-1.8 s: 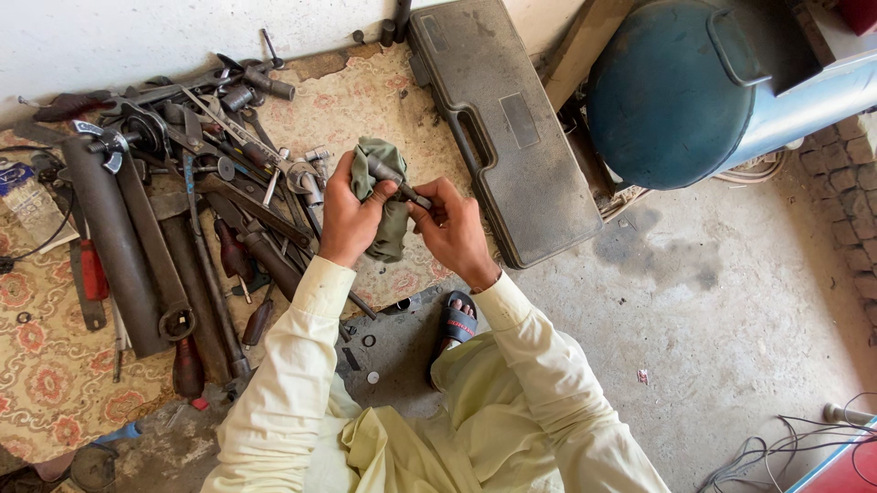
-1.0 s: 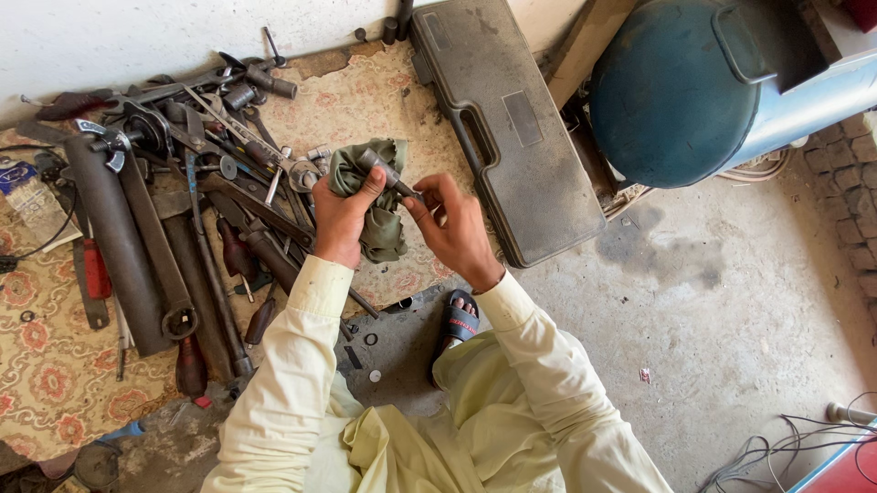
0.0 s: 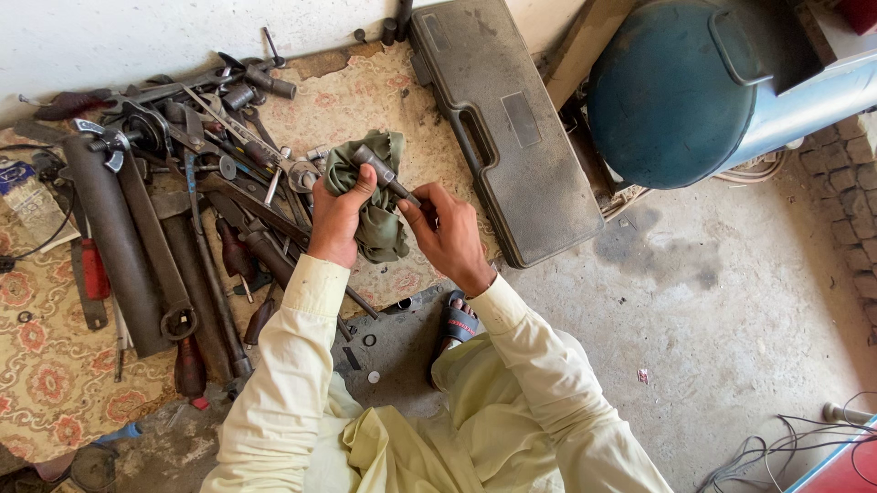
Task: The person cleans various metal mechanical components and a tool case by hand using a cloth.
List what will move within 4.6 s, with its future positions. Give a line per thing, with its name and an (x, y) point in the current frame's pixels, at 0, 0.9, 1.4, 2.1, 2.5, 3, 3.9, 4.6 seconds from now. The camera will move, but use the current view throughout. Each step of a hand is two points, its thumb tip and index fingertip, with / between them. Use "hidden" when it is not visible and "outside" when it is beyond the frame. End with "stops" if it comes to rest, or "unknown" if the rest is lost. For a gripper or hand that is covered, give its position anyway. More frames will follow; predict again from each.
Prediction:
green cleaning cloth: (374, 193) (377, 193) (376, 193) (376, 191) (378, 196) (381, 197) (385, 176) (383, 176)
dark cylindrical metal socket tool: (388, 178) (392, 176) (391, 176) (393, 175) (399, 179) (402, 181) (408, 198) (412, 194)
left hand: (371, 167)/(372, 166) (373, 164)/(377, 161) (373, 162)/(377, 160) (373, 162)/(378, 154) (383, 166)/(383, 162) (390, 173)/(391, 175) (401, 158)/(388, 166) (369, 152)/(390, 155)
right hand: (409, 203)/(415, 208) (404, 203)/(418, 204) (406, 202)/(414, 210) (415, 195)/(413, 218) (431, 184)/(413, 221) (420, 191)/(411, 223) (430, 187)/(436, 227) (429, 180)/(441, 221)

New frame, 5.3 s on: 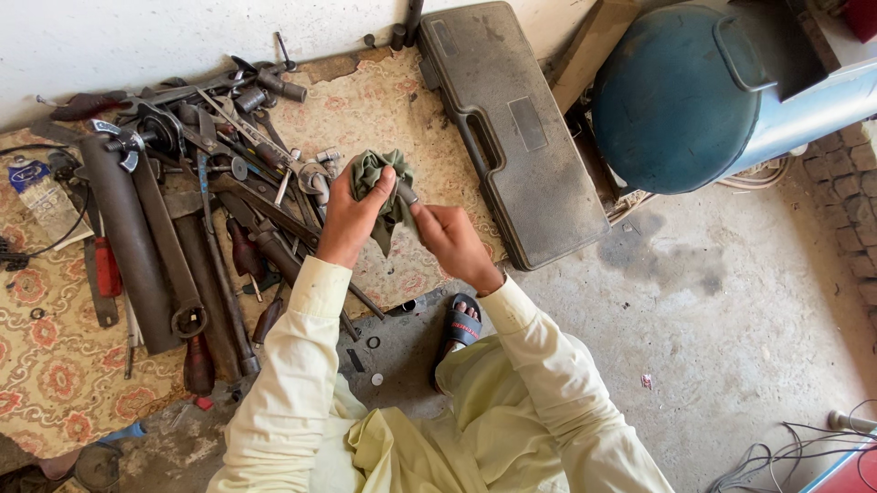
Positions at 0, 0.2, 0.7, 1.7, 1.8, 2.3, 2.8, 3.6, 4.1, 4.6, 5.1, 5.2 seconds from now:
green cleaning cloth: (382, 192) (378, 189) (382, 191) (382, 191) (381, 190) (390, 199) (379, 189) (378, 185) (406, 186) (394, 196) (389, 192) (375, 203)
dark cylindrical metal socket tool: (407, 194) (400, 203) (406, 209) (411, 214) (413, 214) (414, 219) (410, 209) (426, 202) (419, 220) (423, 211) (407, 213) (399, 222)
left hand: (390, 169)/(390, 173) (382, 164)/(378, 175) (394, 165)/(390, 183) (401, 174)/(392, 187) (401, 175)/(392, 189) (406, 180)/(396, 196) (398, 171)/(390, 186) (381, 159)/(381, 167) (414, 183)/(400, 185) (360, 157)/(394, 183) (403, 176)/(405, 183) (373, 165)/(381, 180)
right hand: (416, 212)/(422, 240) (397, 222)/(414, 221) (421, 201)/(413, 232) (403, 216)/(403, 228) (402, 221)/(406, 216) (427, 202)/(425, 228) (409, 213)/(410, 223) (442, 187)/(425, 225) (424, 206)/(424, 243) (436, 190)/(425, 231) (402, 233)/(400, 216) (396, 236)/(395, 210)

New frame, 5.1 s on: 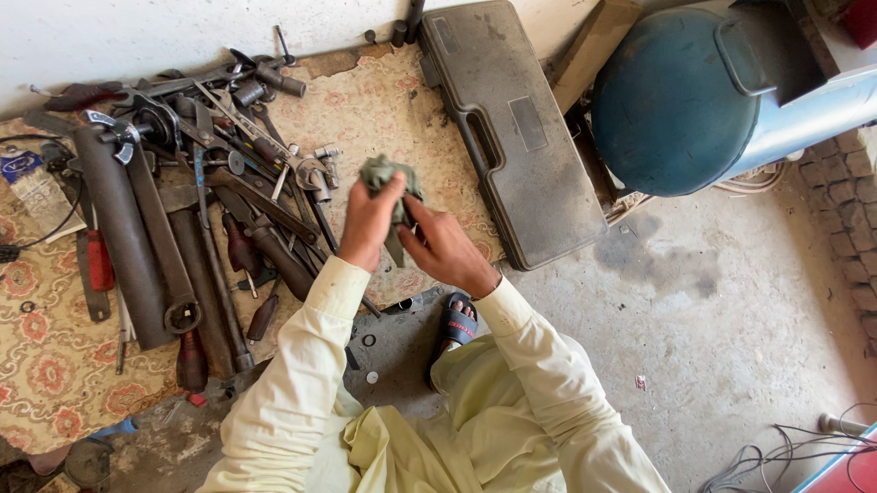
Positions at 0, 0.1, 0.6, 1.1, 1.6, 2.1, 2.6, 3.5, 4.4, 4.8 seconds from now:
green cleaning cloth: (391, 192) (376, 202) (395, 222) (387, 230) (377, 207) (389, 210) (386, 207) (368, 188) (411, 197) (383, 185)
dark cylindrical metal socket tool: (408, 212) (400, 221) (401, 203) (395, 217) (406, 236) (399, 304) (409, 267) (389, 218) (420, 201) (387, 203)
left hand: (405, 176)/(406, 182) (375, 164)/(382, 179) (384, 171)/(405, 194) (379, 174)/(395, 197) (361, 160)/(378, 191) (380, 169)/(384, 197) (381, 170)/(398, 197) (358, 157)/(372, 172) (399, 174)/(421, 182) (358, 156)/(371, 163)
right hand: (403, 232)/(401, 215) (397, 236)/(397, 209) (390, 264)/(406, 166) (389, 256)/(397, 180) (417, 216)/(423, 184) (407, 317)/(402, 271) (405, 254)/(410, 251) (404, 240)/(405, 201) (437, 185)/(427, 194) (397, 220)/(391, 194)

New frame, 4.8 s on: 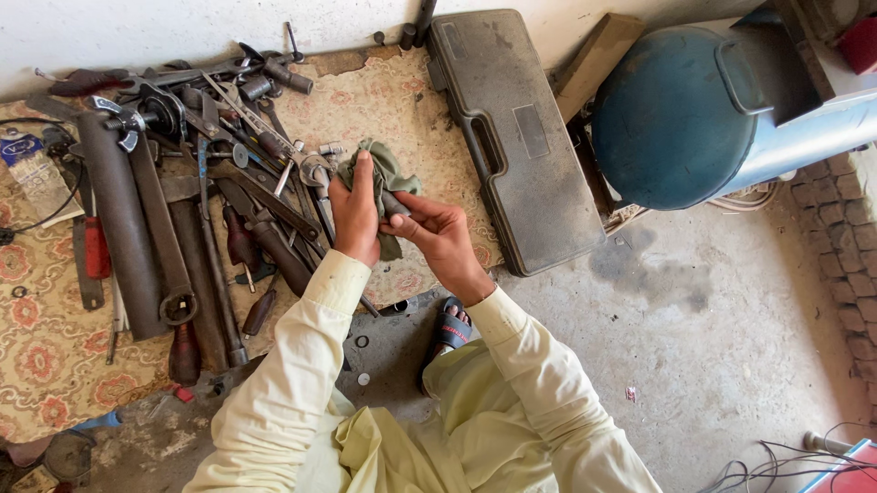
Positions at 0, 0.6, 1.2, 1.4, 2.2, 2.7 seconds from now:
green cleaning cloth: (385, 185) (377, 174) (374, 183) (372, 180) (370, 183) (347, 170)
dark cylindrical metal socket tool: (389, 203) (388, 198) (404, 208) (404, 200) (396, 196) (400, 185)
left hand: (361, 155)/(374, 163) (379, 157)/(370, 168) (383, 164)/(374, 185) (379, 157)/(372, 181) (372, 153)/(365, 176) (299, 135)/(335, 147)
right hand: (398, 220)/(392, 194) (412, 231)/(392, 199) (429, 191)/(399, 205) (417, 211)/(410, 194) (418, 215)/(422, 186) (430, 198)/(415, 196)

